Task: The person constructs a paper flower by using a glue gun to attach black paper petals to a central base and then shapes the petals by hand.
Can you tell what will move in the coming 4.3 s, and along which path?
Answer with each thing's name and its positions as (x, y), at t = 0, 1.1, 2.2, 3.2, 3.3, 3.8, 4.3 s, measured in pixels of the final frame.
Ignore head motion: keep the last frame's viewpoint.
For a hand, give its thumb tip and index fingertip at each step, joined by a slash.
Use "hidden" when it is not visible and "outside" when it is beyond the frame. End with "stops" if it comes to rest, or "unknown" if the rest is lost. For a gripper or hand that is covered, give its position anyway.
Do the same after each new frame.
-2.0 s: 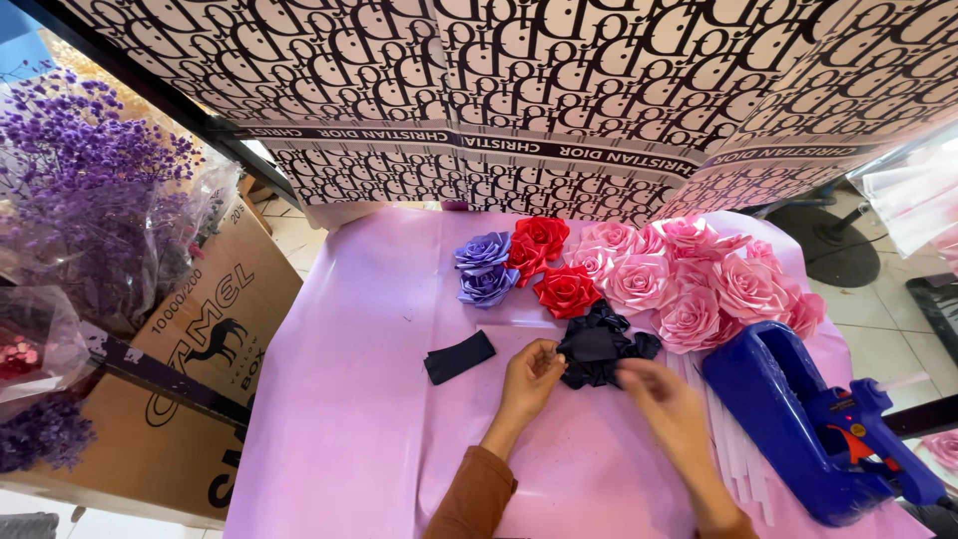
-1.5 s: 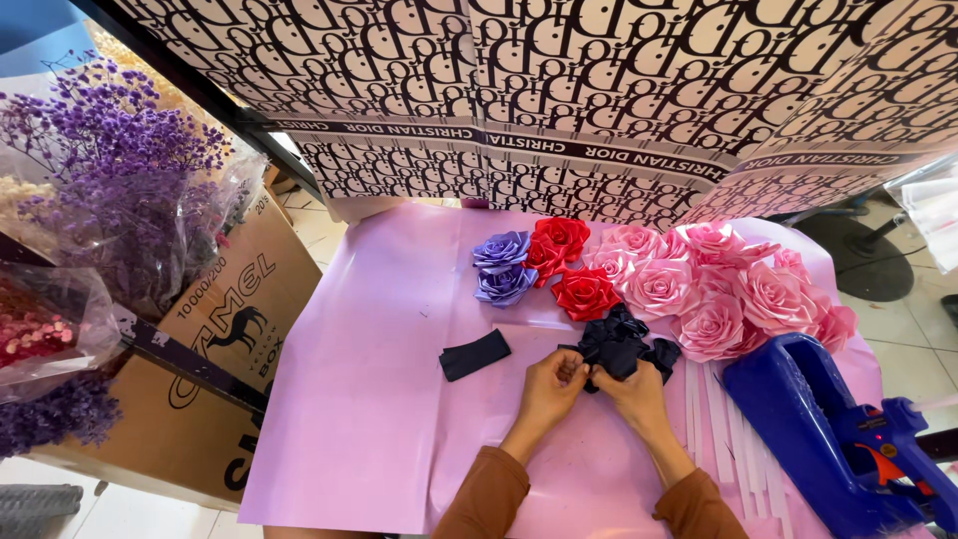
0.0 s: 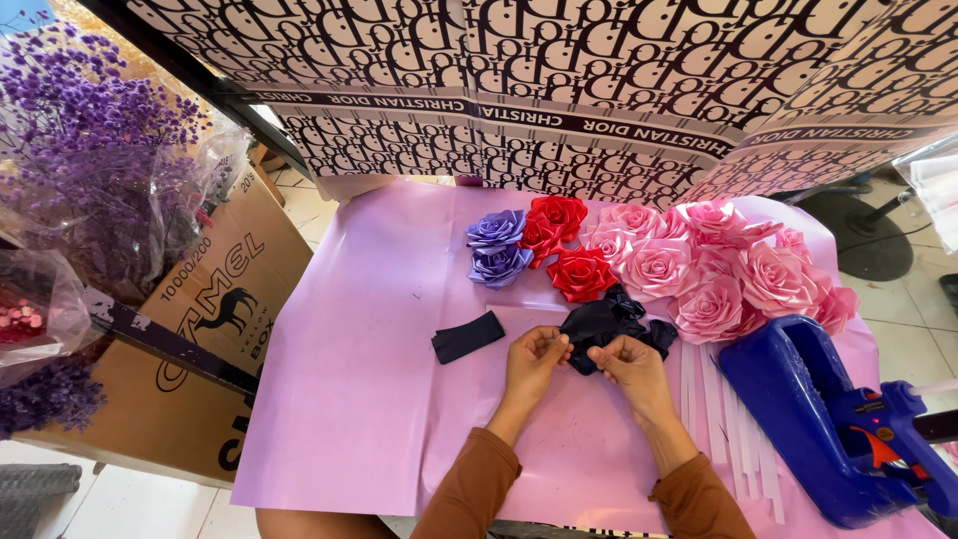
blue hot glue gun: (891, 424) (891, 424) (891, 424) (888, 421) (888, 416) (907, 404) (707, 419)
black ribbon petal: (585, 347) (595, 340) (595, 339) (592, 338) (592, 336) (595, 336) (610, 340)
left hand: (565, 339)/(565, 337) (578, 349)/(577, 348) (576, 350)/(574, 348) (569, 350)/(568, 340) (567, 352)/(567, 338) (573, 358)/(572, 349) (588, 358)/(586, 352)
right hand: (593, 347)/(597, 356) (582, 346)/(584, 353) (585, 350)/(585, 353) (916, 443)/(945, 466) (888, 437)/(924, 454) (872, 423)/(929, 426) (680, 431)/(712, 433)

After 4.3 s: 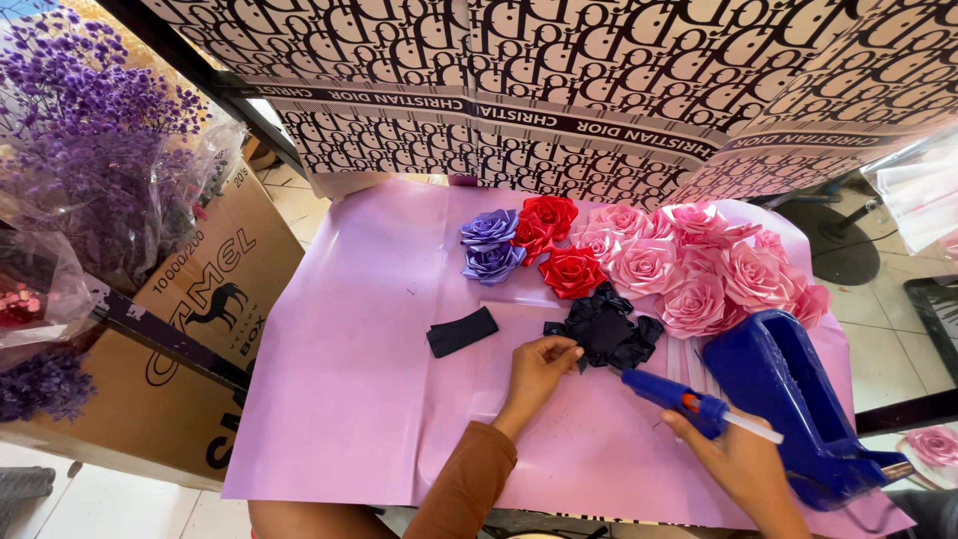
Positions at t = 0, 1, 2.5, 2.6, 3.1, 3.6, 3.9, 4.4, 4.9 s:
blue hot glue gun: (695, 407) (657, 399) (839, 388) stops
black ribbon petal: (602, 334) (607, 337) (598, 330) (597, 331) (600, 336) (605, 344) (609, 348) (617, 359) (623, 361)
left hand: (581, 351)/(579, 345) (585, 354)/(585, 354) (580, 350)/(579, 352) (579, 351)/(578, 352) (582, 355)/(580, 356) (587, 360)/(583, 364) stops
right hand: (670, 419)/(699, 422) (638, 408)/(661, 405) (718, 368)/(746, 360) (620, 388)/(637, 371) (593, 374)/(597, 372) (599, 368)/(603, 369) (600, 368)/(606, 369) (594, 376)/(594, 384) (600, 374)/(604, 383)

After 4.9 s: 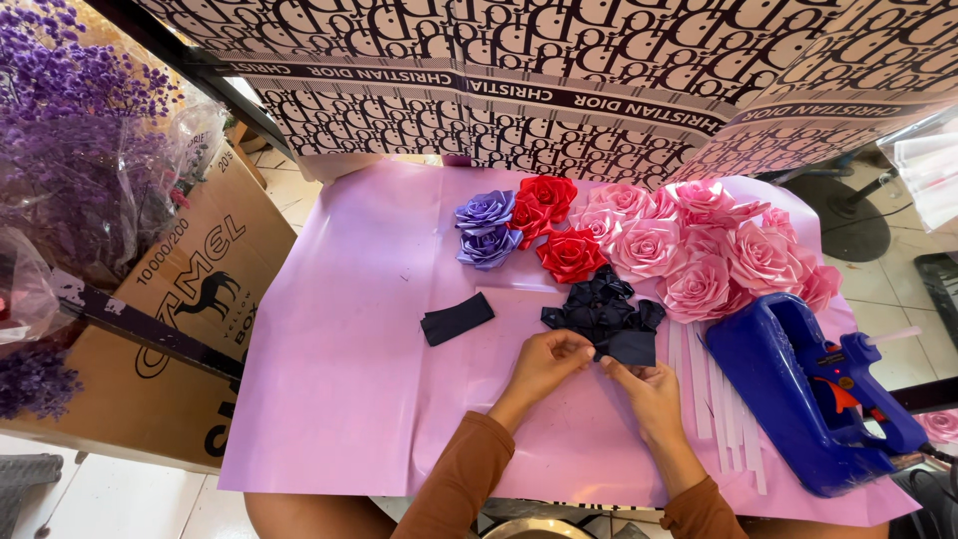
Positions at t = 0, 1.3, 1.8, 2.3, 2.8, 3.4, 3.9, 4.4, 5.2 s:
black ribbon petal: (627, 347) (600, 327) (594, 318) (591, 331) (585, 335) (584, 338) (568, 334) (574, 348) (574, 350)
left hand: (593, 353)/(591, 350) (575, 335)/(572, 337) (572, 335)/(570, 330) (574, 332)/(581, 321) (581, 342)/(583, 324) (579, 335)/(581, 325) (567, 327)/(568, 318) (588, 342)/(586, 337) (588, 340)/(589, 339)
right hand: (603, 361)/(607, 370) (624, 348)/(625, 363) (619, 309)/(618, 303) (605, 325)/(609, 325) (598, 327)/(601, 319) (596, 326)/(597, 320) (584, 337)/(573, 336) (589, 340)/(590, 338) (584, 333)/(587, 339)

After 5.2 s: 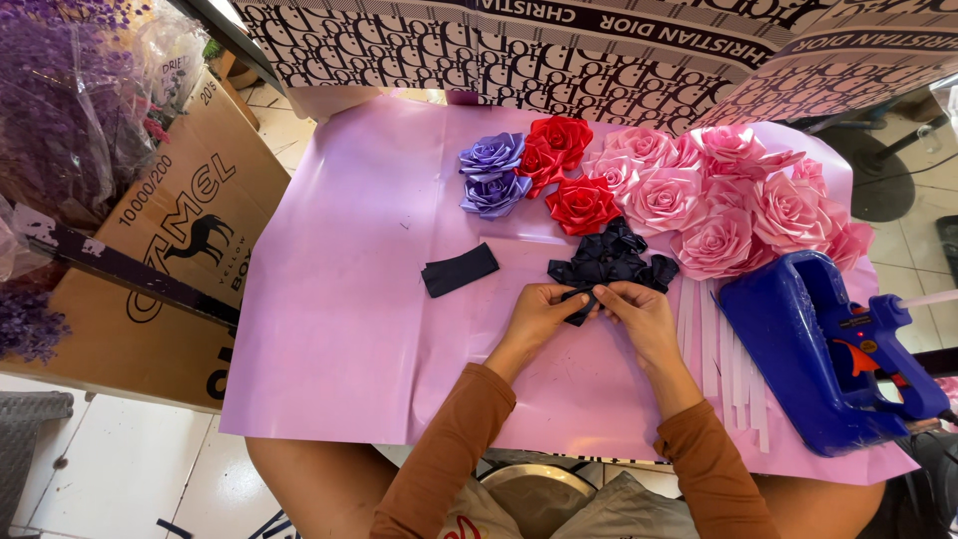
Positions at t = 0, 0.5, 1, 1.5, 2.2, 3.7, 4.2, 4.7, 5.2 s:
black ribbon petal: (581, 305) (582, 303) (575, 305) (571, 303) (575, 300) (602, 287) (608, 298) (602, 297) (599, 304)

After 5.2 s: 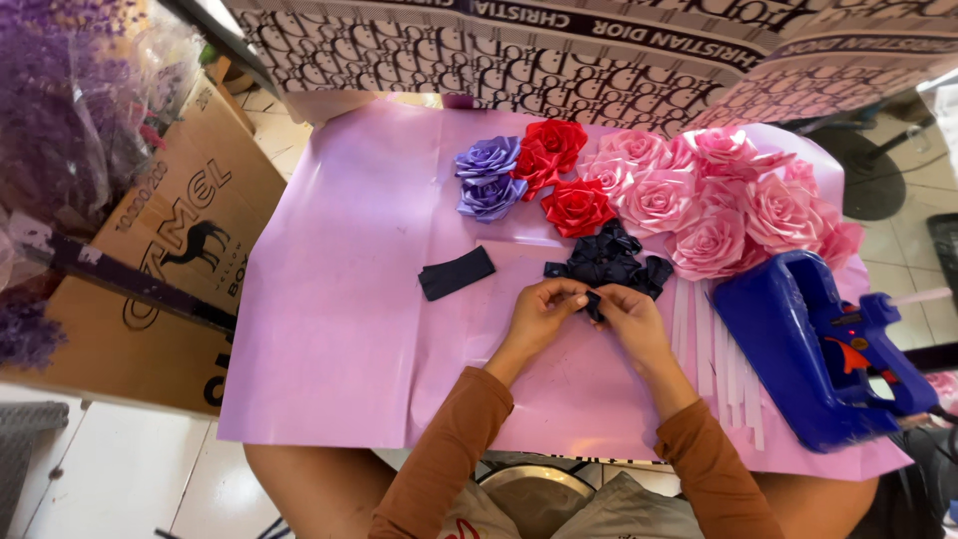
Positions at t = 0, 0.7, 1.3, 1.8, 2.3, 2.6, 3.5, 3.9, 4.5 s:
blue hot glue gun: (868, 337) (923, 342) (797, 454) (803, 476) (803, 474) (779, 465) (869, 345) stops
black ribbon petal: (594, 305) (624, 334) (699, 378) (703, 384) (697, 382) (687, 378) (585, 295) stops
left hand: (588, 299)/(589, 292) (611, 325)/(614, 319) (674, 371)/(679, 365) (678, 375)/(683, 370) (671, 373)/(677, 368) (663, 369)/(668, 365) (577, 284)/(575, 282) (568, 293)/(567, 288) (573, 294)/(570, 294)
right hand: (596, 297)/(591, 296) (856, 363)/(871, 411) (777, 466)/(754, 469) (772, 487)/(757, 482) (772, 489)/(758, 478) (756, 487)/(740, 456) (823, 304)/(833, 304) (596, 286)/(589, 284) (584, 293)/(582, 289)

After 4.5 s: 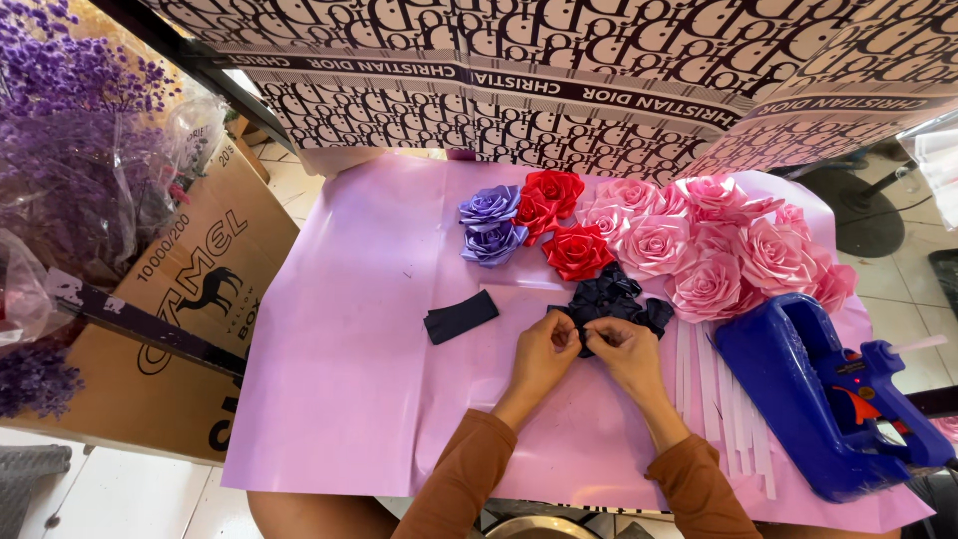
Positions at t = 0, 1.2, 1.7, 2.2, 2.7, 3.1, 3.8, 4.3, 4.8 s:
right hand: (586, 333)/(584, 329) (586, 335)/(584, 330) (583, 334)/(589, 312) (583, 338)/(593, 311) (584, 340)/(590, 307) (584, 340)/(590, 300) (590, 337)/(599, 293) (591, 337)/(586, 300) (869, 390)/(925, 407)

